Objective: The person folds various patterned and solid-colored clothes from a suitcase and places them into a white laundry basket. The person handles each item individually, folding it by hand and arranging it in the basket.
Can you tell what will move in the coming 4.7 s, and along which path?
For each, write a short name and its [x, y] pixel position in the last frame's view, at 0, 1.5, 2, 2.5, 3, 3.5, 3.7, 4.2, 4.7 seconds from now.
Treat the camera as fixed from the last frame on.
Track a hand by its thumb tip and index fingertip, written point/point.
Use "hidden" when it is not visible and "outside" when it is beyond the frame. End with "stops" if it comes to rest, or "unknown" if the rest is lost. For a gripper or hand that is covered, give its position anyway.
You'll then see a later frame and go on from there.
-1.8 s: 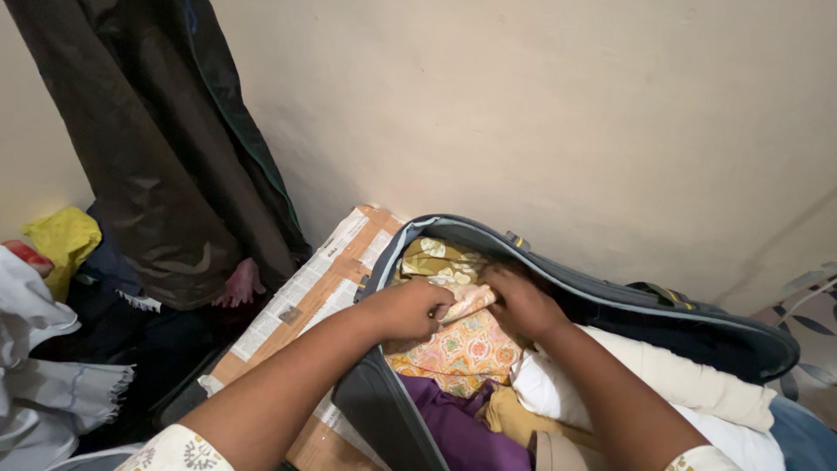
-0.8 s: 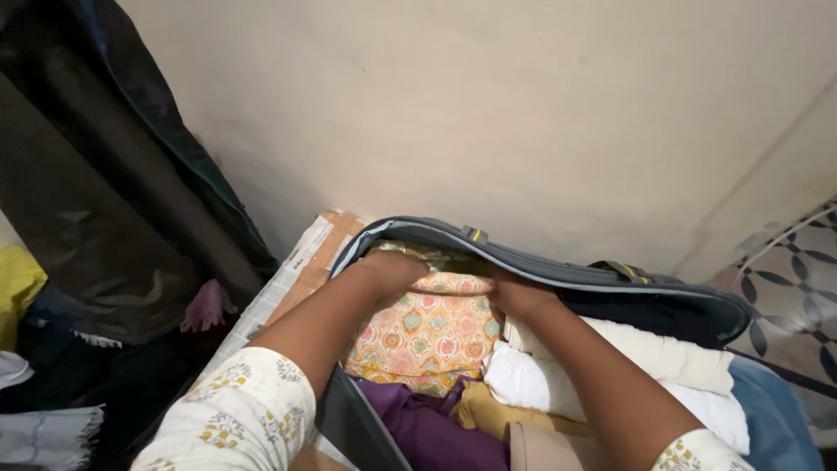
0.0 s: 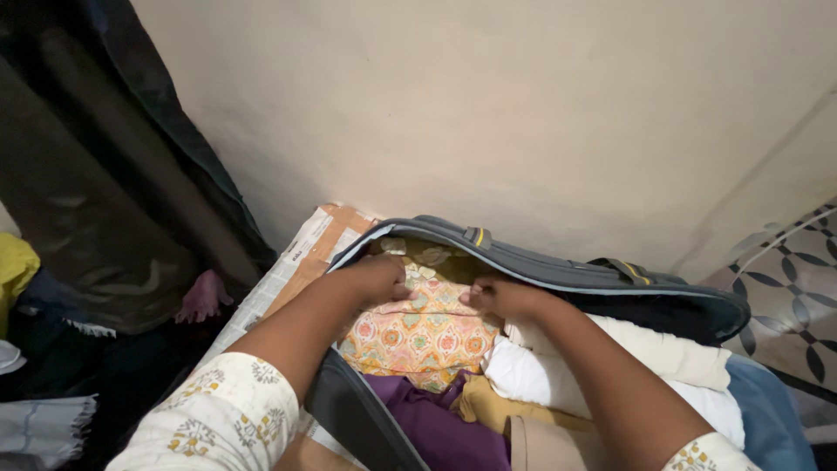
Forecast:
peach patterned garment: [421, 334] [418, 309] [417, 307] [416, 313] [434, 290] [69, 412] outside outside outside
left hand: [412, 302]/[392, 294] [378, 292]/[390, 281] [384, 311]/[392, 275] [372, 329]/[399, 279] [424, 330]/[442, 271] [113, 402]/[125, 337] outside outside outside
right hand: [463, 302]/[480, 307] [467, 308]/[459, 281] [454, 315]/[461, 303] [448, 343]/[439, 294] [464, 300]/[448, 263] [238, 377]/[172, 308] [138, 451]/[32, 419] outside outside

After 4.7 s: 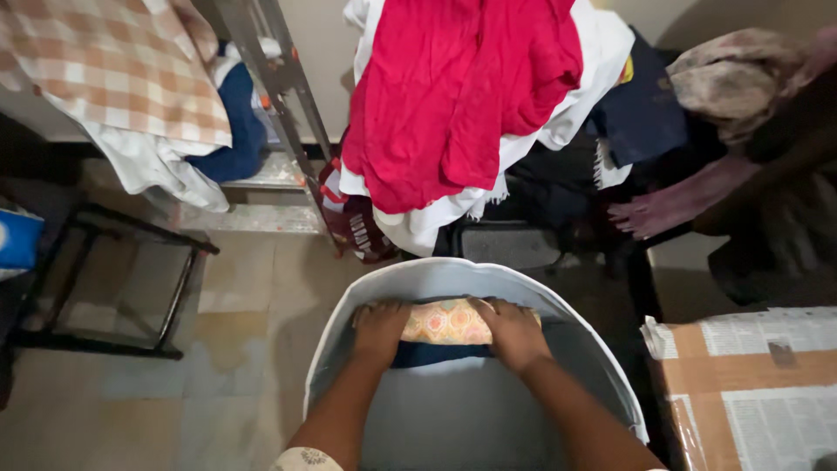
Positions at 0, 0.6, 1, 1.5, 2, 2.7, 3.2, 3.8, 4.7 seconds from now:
peach patterned garment: [445, 322] [446, 361] [444, 379] [449, 366] [437, 363] [442, 374] [445, 371] [428, 368] [428, 368]
left hand: [397, 320]/[399, 313] [398, 351]/[398, 346] [395, 372]/[399, 370] [417, 364]/[434, 344] [425, 345]/[425, 354] [375, 337]/[372, 347] [456, 349]/[449, 315] [425, 328]/[405, 289] [444, 343]/[420, 298]
right hand: [495, 346]/[471, 298] [491, 389]/[481, 336] [496, 385]/[481, 364] [483, 375]/[480, 343] [484, 365]/[478, 341] [474, 374]/[489, 362] [467, 356]/[472, 322] [464, 337]/[487, 308] [470, 331]/[499, 301]

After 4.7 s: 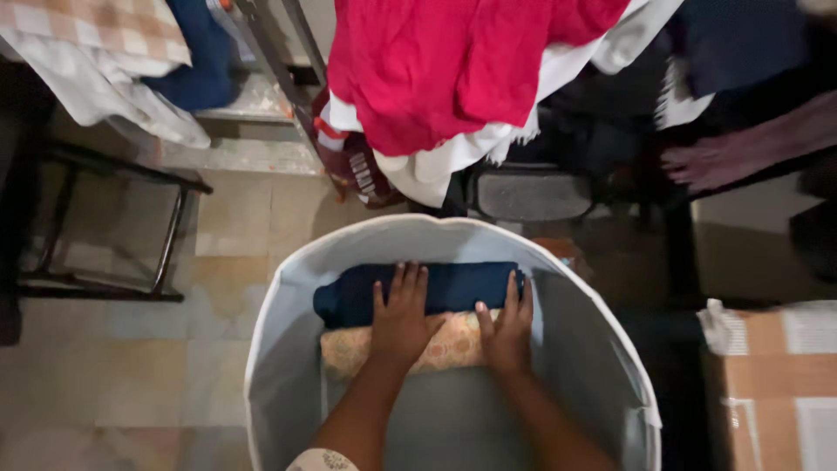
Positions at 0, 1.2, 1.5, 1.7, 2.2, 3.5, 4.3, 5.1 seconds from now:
left hand: [451, 319]/[423, 268] outside outside outside outside outside unknown
right hand: [481, 306]/[515, 273] outside outside outside outside outside unknown

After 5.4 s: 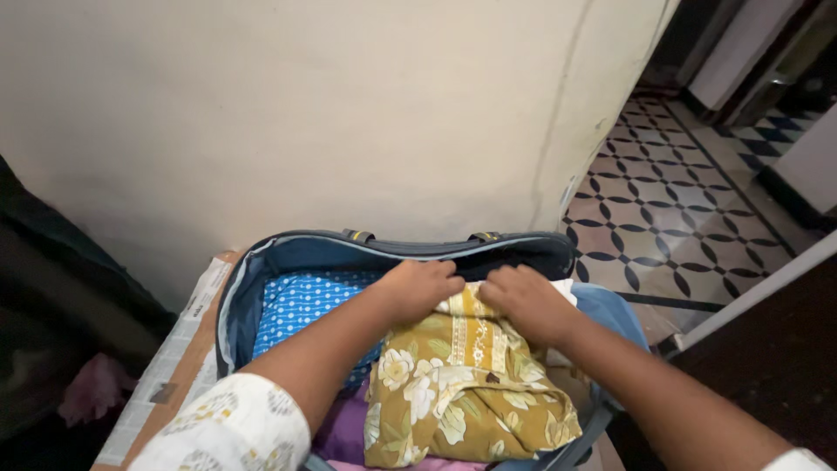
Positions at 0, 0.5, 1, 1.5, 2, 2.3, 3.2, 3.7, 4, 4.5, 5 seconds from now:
mustard floral garment: [468, 373] [469, 373] [470, 377] [470, 367] [476, 308] [491, 230] [432, 278] [471, 303] [461, 337] [460, 355] [465, 318]
left hand: [435, 303]/[453, 291] [444, 332]/[449, 303] [448, 335]/[457, 285] [438, 299]/[457, 264] [417, 254]/[417, 221] [389, 291]/[403, 272] [391, 261]/[413, 264] [382, 263]/[410, 274] [416, 279]/[424, 282] [481, 278]/[469, 252] [467, 385]/[455, 353]
right hand: [504, 318]/[491, 302] [504, 322]/[510, 293] [491, 342]/[489, 311] [481, 304]/[482, 276] [475, 226]/[476, 214] [523, 154]/[524, 152] [467, 235]/[478, 191] [531, 273]/[541, 259] [530, 338]/[551, 299] [502, 431]/[490, 404] [468, 354]/[474, 349]

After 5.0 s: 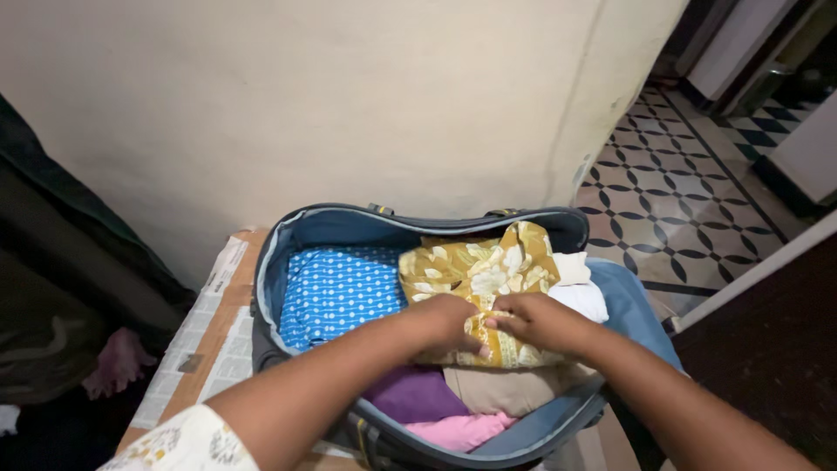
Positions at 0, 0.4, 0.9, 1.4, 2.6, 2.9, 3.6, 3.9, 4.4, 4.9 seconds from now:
mustard floral garment: [484, 290] [474, 291] [488, 296] [472, 278] outside outside outside outside outside outside
left hand: [484, 355]/[472, 325] [484, 287]/[458, 294] [444, 313]/[487, 266] [451, 310]/[459, 254] outside outside outside outside outside outside
right hand: [488, 324]/[493, 321] [491, 346]/[479, 295] [484, 296]/[482, 284] [479, 297]/[475, 254] outside outside outside outside outside outside

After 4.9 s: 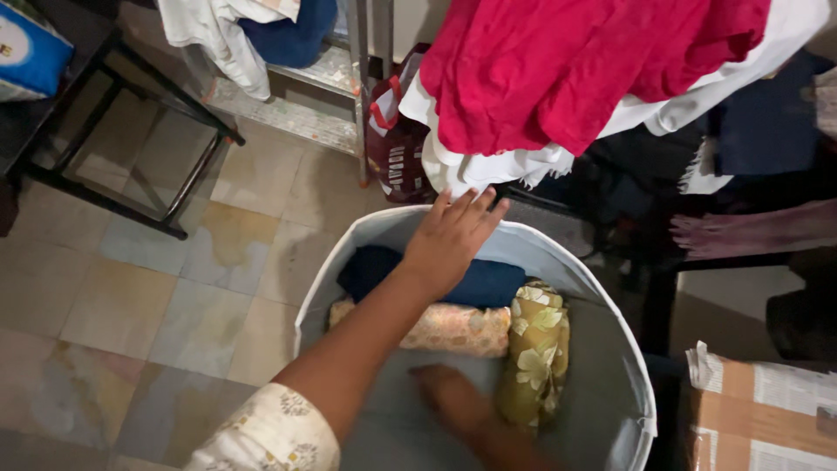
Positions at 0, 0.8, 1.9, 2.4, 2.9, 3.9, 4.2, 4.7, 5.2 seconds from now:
left hand: [474, 236]/[500, 206] [460, 292]/[472, 251] [392, 329]/[394, 321] outside outside outside outside outside outside
right hand: [428, 385]/[416, 370] [417, 349]/[413, 326] [468, 362]/[463, 339] outside outside outside outside outside outside

